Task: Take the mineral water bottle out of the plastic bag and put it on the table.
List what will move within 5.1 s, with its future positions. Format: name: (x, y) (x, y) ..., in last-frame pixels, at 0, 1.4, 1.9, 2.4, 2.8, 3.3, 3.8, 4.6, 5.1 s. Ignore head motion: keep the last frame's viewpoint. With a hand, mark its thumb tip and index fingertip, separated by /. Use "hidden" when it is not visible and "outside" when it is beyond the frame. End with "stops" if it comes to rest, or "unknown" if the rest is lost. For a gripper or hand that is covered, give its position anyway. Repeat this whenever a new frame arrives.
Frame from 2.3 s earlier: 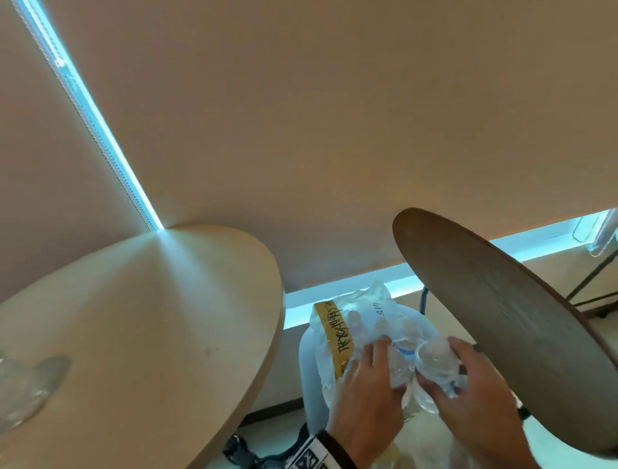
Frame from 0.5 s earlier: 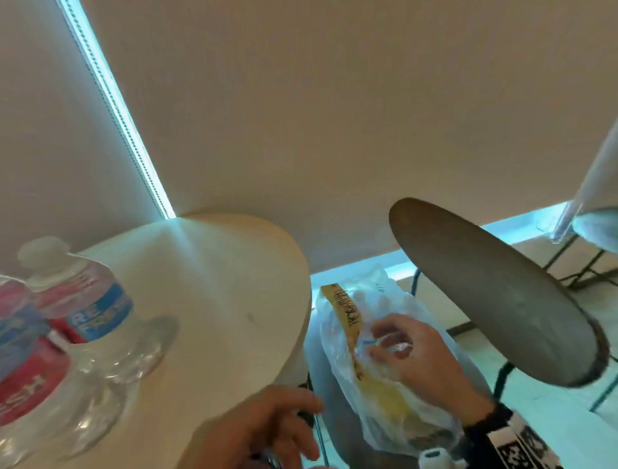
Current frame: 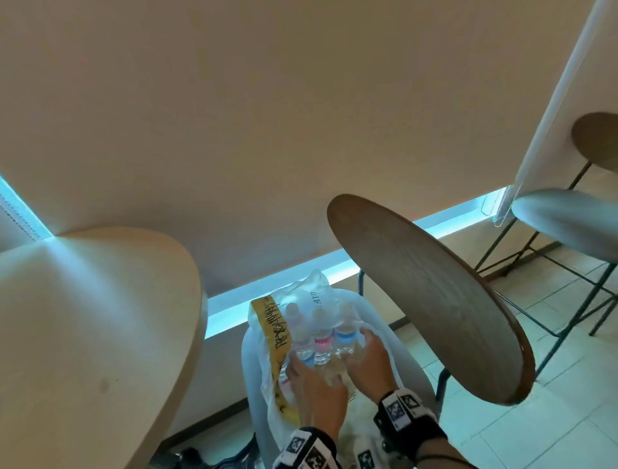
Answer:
water bottle with pink and blue label: (301, 363) (298, 372) (263, 399) outside outside outside outside stops
water bottle with pink and blue label: (347, 336) (344, 350) (323, 353) (80, 268) outside outside stops
water bottle with pink and blue label: hidden hidden hidden hidden hidden hidden hidden (304, 350) (294, 370)
water bottle with pink and blue label: hidden hidden hidden hidden hidden hidden hidden (329, 344) (340, 362)
left hand: (338, 366)/(295, 348) (324, 365)/(291, 347) (303, 405)/(267, 348) outside outside outside (331, 420)/(337, 404) (318, 350)/(289, 333) (334, 385)/(309, 340)
right hand: (337, 353)/(346, 335) (327, 356)/(344, 332) (314, 383)/(302, 337) outside outside outside (319, 399)/(316, 396) (316, 352)/(328, 333) (328, 376)/(309, 360)

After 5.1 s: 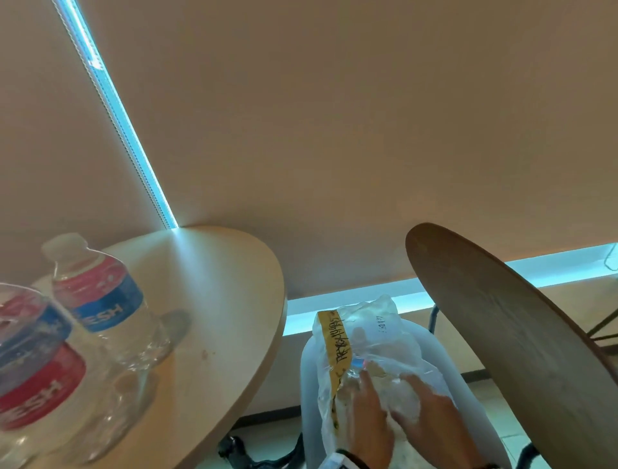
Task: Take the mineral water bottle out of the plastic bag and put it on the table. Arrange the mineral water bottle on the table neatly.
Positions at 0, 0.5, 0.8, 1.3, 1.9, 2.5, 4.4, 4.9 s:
water bottle with pink and blue label: (351, 392) (289, 367) (132, 343) (145, 335) (138, 339) stops
water bottle with pink and blue label: (401, 396) (357, 313) (216, 255) (184, 280) (181, 268) stops
left hand: (391, 419)/(371, 365) (340, 404)/(281, 318) (167, 316)/(107, 268) (158, 300)/(114, 278) (111, 306)/(5, 221) (373, 409)/(376, 396) unknown
right hand: (387, 408)/(369, 385) (333, 335)/(343, 271) (181, 251)/(194, 193) (146, 270)/(154, 225) (189, 259)/(208, 213) (384, 413)/(379, 398) unknown

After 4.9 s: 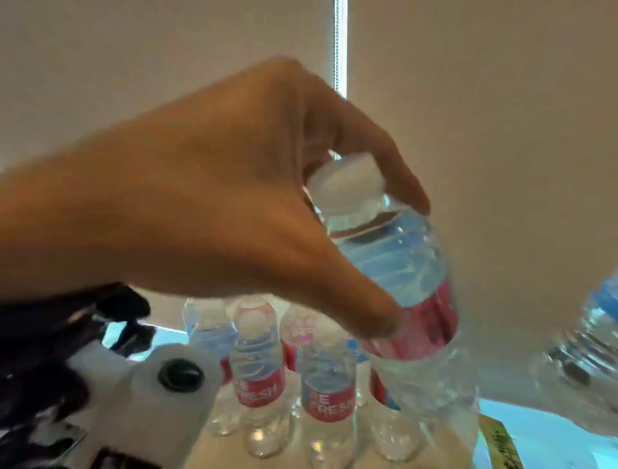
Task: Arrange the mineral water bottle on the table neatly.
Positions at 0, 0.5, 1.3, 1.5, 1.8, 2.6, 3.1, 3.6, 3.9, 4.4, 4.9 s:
water bottle with pink and blue label: (351, 321) (351, 321) (351, 321) (351, 321) (351, 321) (351, 321) (351, 321) (347, 293) (342, 260) stops
water bottle with pink and blue label: (413, 331) (413, 331) (413, 331) (413, 331) (413, 331) (413, 331) (413, 331) (407, 295) (382, 260) (365, 260) (363, 261)
water bottle with pink and blue label: hidden (201, 184) (274, 251) (278, 253) (280, 253) (287, 261) stops
water bottle with pink and blue label: hidden (291, 162) (312, 259) stops

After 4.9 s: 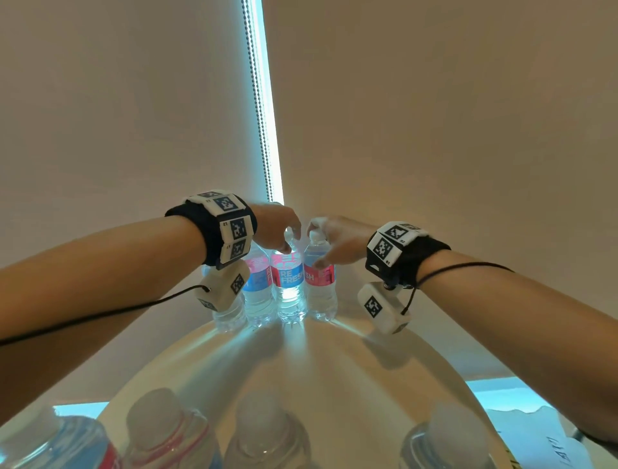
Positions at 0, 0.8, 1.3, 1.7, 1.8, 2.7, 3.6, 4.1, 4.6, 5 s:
water bottle with pink and blue label: (53, 445) (53, 445) outside (121, 379) (145, 342) (205, 310) (208, 316) stops
water bottle with pink and blue label: (169, 435) (169, 435) (173, 464) (212, 372) (227, 340) (244, 305) stops
water bottle with pink and blue label: (267, 435) (267, 435) (267, 435) (267, 435) (267, 435) (267, 435) (267, 435) outside (297, 339) (290, 305)
water bottle with pink and blue label: (288, 276) (258, 294) stops
water bottle with pink and blue label: (449, 440) (449, 440) (449, 440) (449, 440) (449, 440) (449, 440) (449, 440) outside (359, 321) (330, 297)
water bottle with pink and blue label: (320, 274) (308, 282) stops
left hand: (293, 247)/(301, 234) (67, 308)/(124, 265) outside/(76, 442) (109, 325)/(130, 313) (137, 293)/(156, 282) (208, 270)/(219, 261) (234, 468)/(310, 414) (248, 462)/(293, 443) (288, 287)/(307, 274) (295, 264)/(304, 252)
right hand: (315, 267)/(310, 235) (24, 421)/(40, 321) (162, 449)/(135, 415) (205, 301)/(193, 296) (220, 276)/(209, 273) (242, 266)/(228, 261) (454, 369)/(370, 323) outside/(406, 430) (349, 308)/(336, 258) (320, 286)/(318, 252)

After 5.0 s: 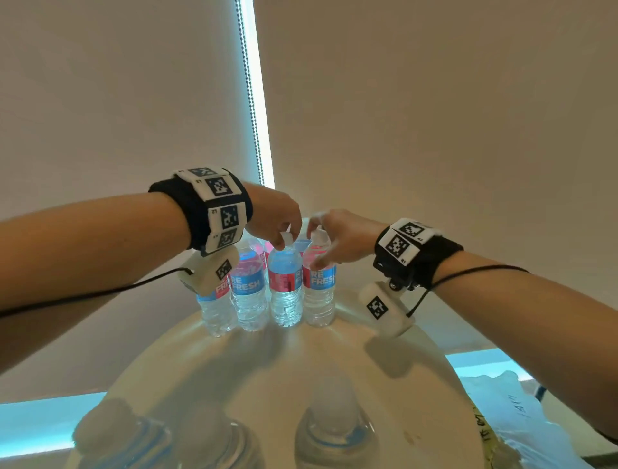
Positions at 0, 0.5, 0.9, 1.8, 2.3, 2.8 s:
water bottle with pink and blue label: (121, 440) (121, 440) (121, 440) outside (172, 376) (201, 316)
water bottle with pink and blue label: (217, 443) (217, 443) (217, 443) (261, 451) (269, 354) (256, 296)
water bottle with pink and blue label: (285, 282) (281, 279) (268, 284) stops
water bottle with pink and blue label: (320, 277) (313, 274) (312, 274) (301, 292) stops
left hand: (288, 247)/(296, 237) (278, 244)/(290, 236) (268, 237)/(289, 216) outside/(150, 404) (148, 324)/(170, 294) (194, 274)/(203, 260)
right hand: (311, 266)/(309, 237) (304, 263)/(301, 232) (307, 265)/(306, 224) outside/(124, 460) (210, 345)/(199, 324) (223, 270)/(222, 265)

